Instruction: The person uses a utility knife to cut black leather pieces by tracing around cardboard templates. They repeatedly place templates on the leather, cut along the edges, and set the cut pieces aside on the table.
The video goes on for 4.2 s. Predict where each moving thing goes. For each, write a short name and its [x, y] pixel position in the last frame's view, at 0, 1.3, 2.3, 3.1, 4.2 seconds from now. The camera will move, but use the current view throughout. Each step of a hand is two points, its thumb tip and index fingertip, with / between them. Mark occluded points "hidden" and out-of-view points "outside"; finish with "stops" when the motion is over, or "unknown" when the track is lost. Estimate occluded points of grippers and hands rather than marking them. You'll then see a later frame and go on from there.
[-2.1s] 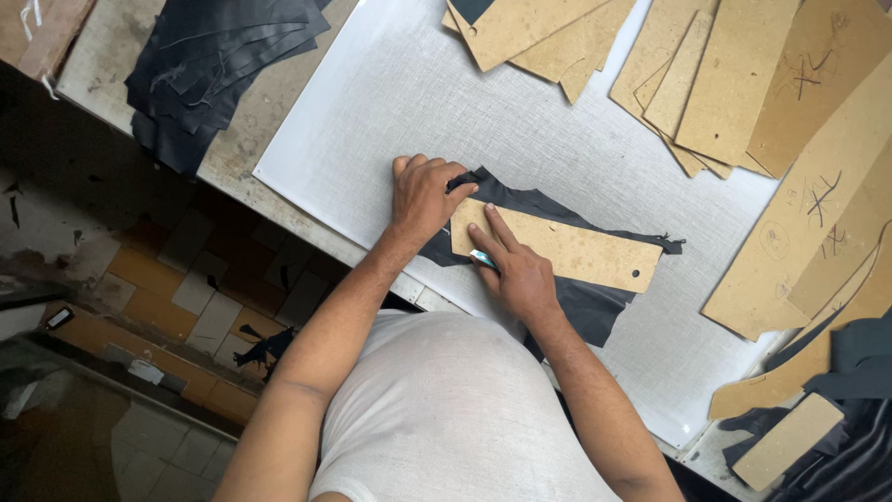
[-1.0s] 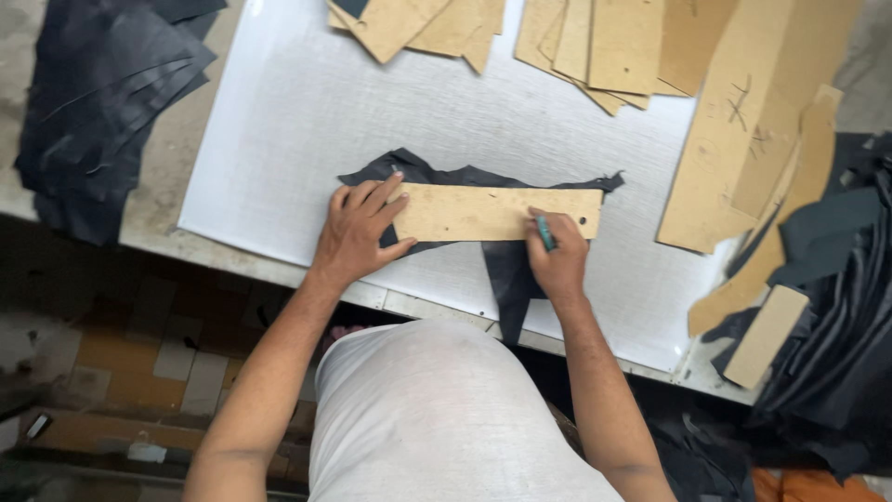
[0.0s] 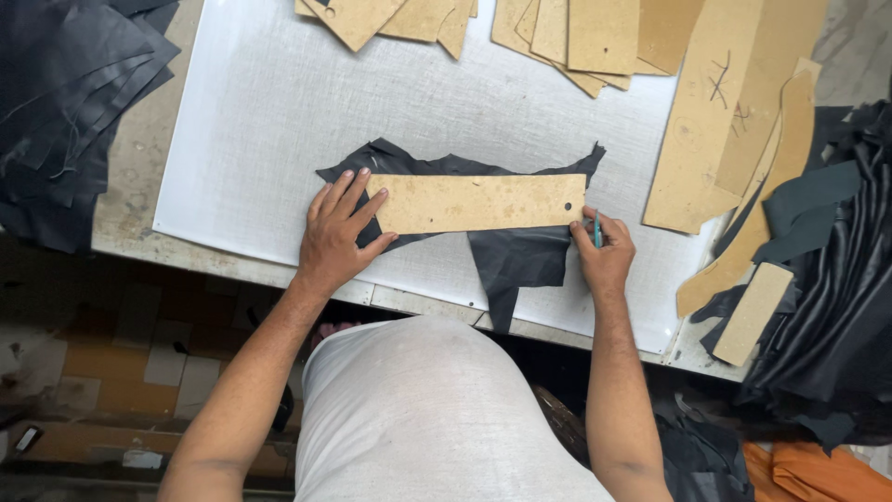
teal utility knife: [598, 231] hidden hidden [470, 238] [585, 209]
long cardboard template with slanted end: [477, 202] [471, 202] [501, 203] [491, 203] [464, 201]
left hand: [396, 241]/[386, 195] [411, 234]/[392, 199] [449, 176]/[487, 191] [444, 182]/[484, 195] [542, 230]/[562, 209]
right hand: [574, 224]/[586, 208] [500, 191]/[487, 172] [374, 198]/[379, 192] [406, 246]/[393, 231] [581, 219]/[591, 194]

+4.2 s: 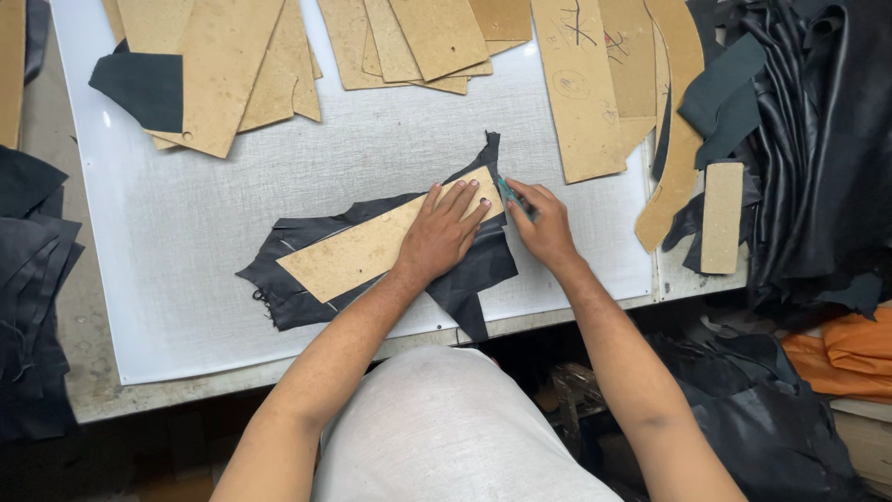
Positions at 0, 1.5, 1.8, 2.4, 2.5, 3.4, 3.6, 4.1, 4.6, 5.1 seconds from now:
teal utility knife: [509, 194] [551, 235] [550, 264] hidden hidden hidden [530, 237] [541, 246] [551, 255] [457, 324]
long cardboard template with slanted end: [390, 237] [326, 177] stops
squarish black leather offcut: hidden [524, 235] [512, 251] [505, 249] [506, 253] [503, 253] [493, 255] [493, 258] [430, 223] [25, 272]
left hand: [479, 230]/[488, 202] [487, 224]/[471, 215] [468, 260]/[457, 262] [447, 269]/[438, 258] [444, 273]/[438, 263] [475, 268]/[461, 266] [483, 261]/[455, 251] [472, 240]/[454, 252] [428, 231]/[418, 225] [80, 297]/[19, 285]
right hand: [509, 204]/[508, 178] [543, 250]/[545, 225] [542, 276]/[536, 260] [477, 292]/[474, 274] [491, 317]/[488, 300] [564, 272]/[553, 261] [526, 238]/[524, 224] [528, 263]/[526, 251] [526, 247]/[542, 224] [457, 317]/[457, 307]

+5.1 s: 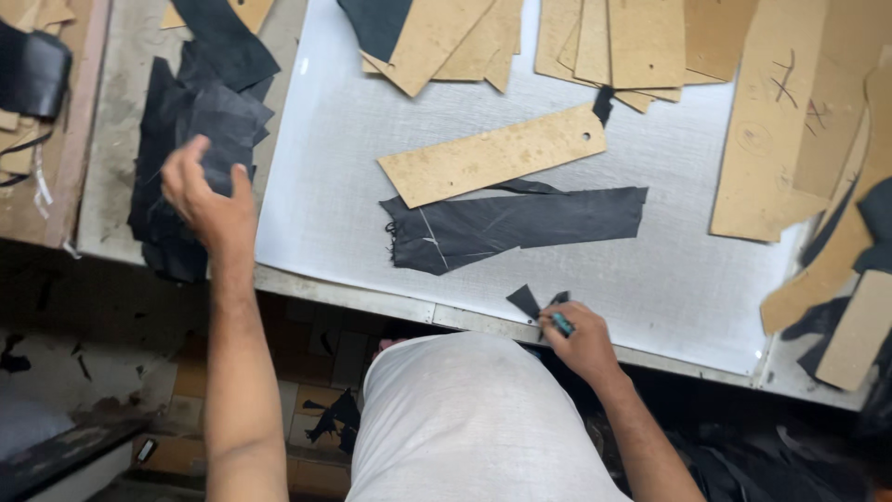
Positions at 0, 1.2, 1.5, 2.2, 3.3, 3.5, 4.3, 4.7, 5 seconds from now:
teal utility knife: [562, 323] [670, 241] stops
dark leather strip: [226, 39] [226, 39] [226, 39] outside [540, 234] [539, 222] [535, 227] [541, 225] [520, 223]
frayed black leather scrap: [411, 238] [425, 237] [358, 243] [506, 323] stops
left hand: [248, 174]/[214, 146] [416, 226]/[400, 198] [318, 226]/[318, 208] [256, 69]/[245, 66] [453, 241]/[449, 217] [439, 226]/[430, 197] [465, 228]/[460, 203] [468, 231]/[450, 214] [460, 215]/[458, 206]
right hand: [544, 322]/[546, 313] [602, 112]/[608, 105] [679, 95]/[691, 86] [563, 344]/[563, 328] [634, 233]/[634, 229] [618, 227]/[630, 217] [624, 231]/[637, 204] [605, 232]/[609, 216] [580, 223]/[578, 201]

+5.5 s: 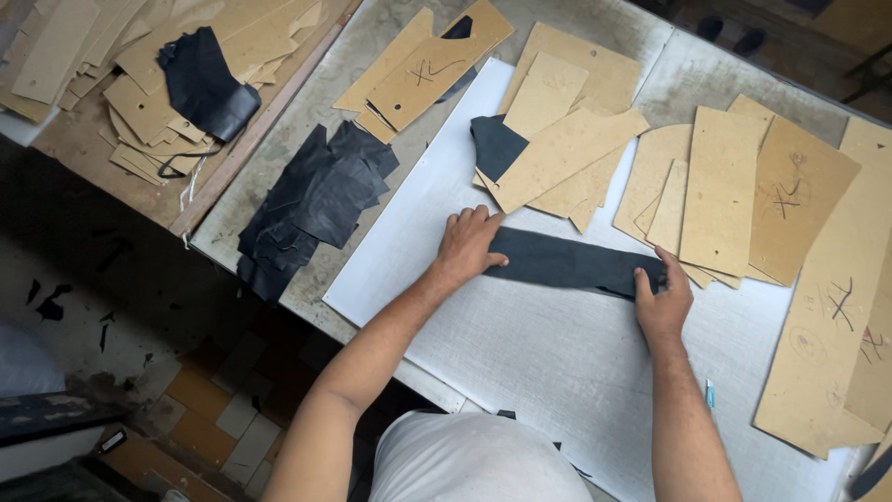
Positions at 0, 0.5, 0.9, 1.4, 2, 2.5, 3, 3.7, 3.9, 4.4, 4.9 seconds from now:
teal utility knife: [709, 397] [709, 397] [709, 397] [709, 397] [721, 421] outside stops
long cardboard template with slanted end: [519, 252] [483, 247] [427, 11] [450, 56] [395, 42] stops
long black leather piece: [571, 264] [492, 215] [471, 143] [451, 69] [428, 97] stops
dark leather strip: [571, 264] [491, 214] [477, 108] [462, 1] hidden hidden hidden hidden hidden hidden hidden
long cardboard template marked XL: [829, 293] [829, 293] [829, 293] [829, 293] [829, 293] [829, 293] outside [858, 319] stops
ragged triangular black leather piece: hidden hidden hidden hidden hidden hidden hidden outside outside outside [539, 500]
left hand: [504, 264]/[500, 218] [426, 222]/[436, 208] [406, 68]/[398, 56] [434, 92]/[424, 52] [449, 188]/[450, 154] [483, 361]/[500, 327] [476, 349]/[485, 317] [475, 320]/[490, 299] [466, 328]/[472, 300] [517, 493]/[559, 463] [529, 461]/[541, 463]
right hand: [639, 269]/[657, 247] [649, 303]/[670, 291] [649, 311]/[664, 299] [643, 312]/[653, 302] [699, 437]/[716, 426] [811, 461]/[859, 477] outside outside outside outside outside

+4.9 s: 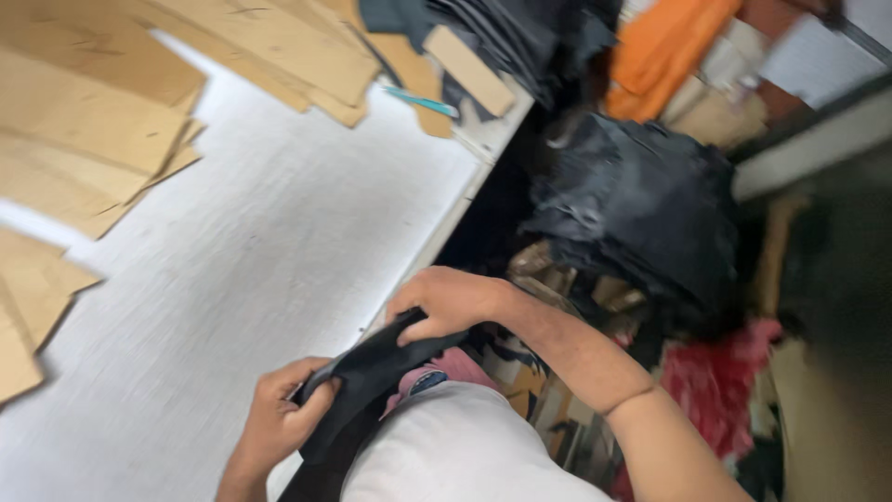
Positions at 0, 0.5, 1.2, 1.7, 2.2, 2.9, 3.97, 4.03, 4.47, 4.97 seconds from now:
teal utility knife: [421, 102] [421, 102] [421, 102] [421, 102] [421, 102] [415, 136] [412, 151] stops
ragged triangular black leather piece: [360, 383] [229, 263] [261, 268] [261, 266] [264, 267] [193, 240] stops
left hand: [339, 378]/[345, 363] [225, 361]/[233, 344] [270, 315]/[256, 298] [283, 268]/[223, 272] [292, 288]/[236, 268] [205, 221]/[144, 209] [182, 127]/[136, 102] [172, 150]/[121, 133] [150, 168]/[83, 188] outside
right hand: [401, 345]/[390, 332] [350, 226]/[325, 235] [372, 246]/[356, 249] [378, 242]/[368, 250] [435, 132]/[422, 119] [422, 146]/[423, 118] [428, 155]/[418, 141] [428, 156]/[418, 141] [427, 154]/[417, 140] [424, 147]/[413, 132]

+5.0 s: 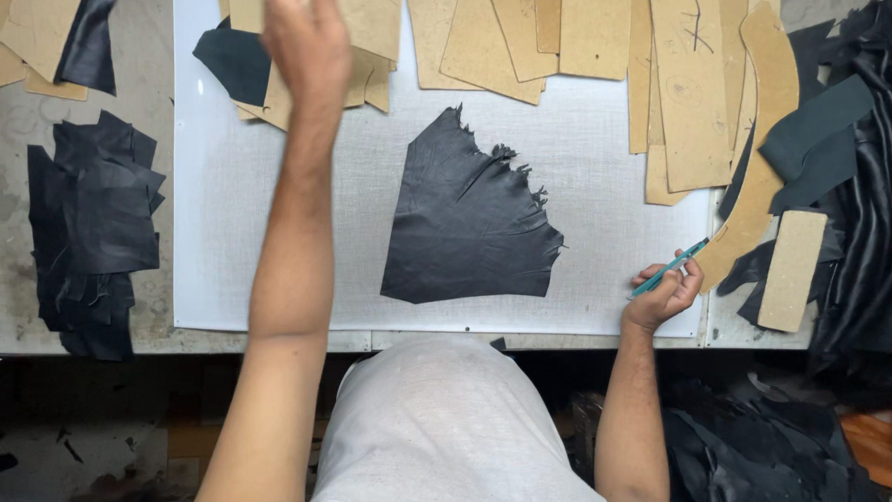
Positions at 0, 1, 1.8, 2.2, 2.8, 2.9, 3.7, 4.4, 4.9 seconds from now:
teal utility knife: [668, 268] [523, 256] [527, 140] [505, 310] [494, 306] [494, 306] [498, 224] [500, 203] [501, 190]
square cardboard template: [328, 21] [468, 238] [461, 223] [462, 229] [459, 228] stops
left hand: outside [476, 254]/[474, 206] [491, 259]/[485, 200] [445, 226]/[443, 189] [414, 221]/[409, 212] [413, 220]/[409, 212] [476, 277]/[477, 226] [477, 279]/[479, 229] [477, 280]/[487, 205]
right hand: [672, 272]/[680, 250] [521, 245]/[537, 224] [524, 134]/[527, 122] [501, 302]/[509, 281] [496, 297]/[502, 284] [497, 297]/[502, 284] [523, 239]/[524, 220] [521, 194]/[511, 182] [520, 208]/[527, 198]

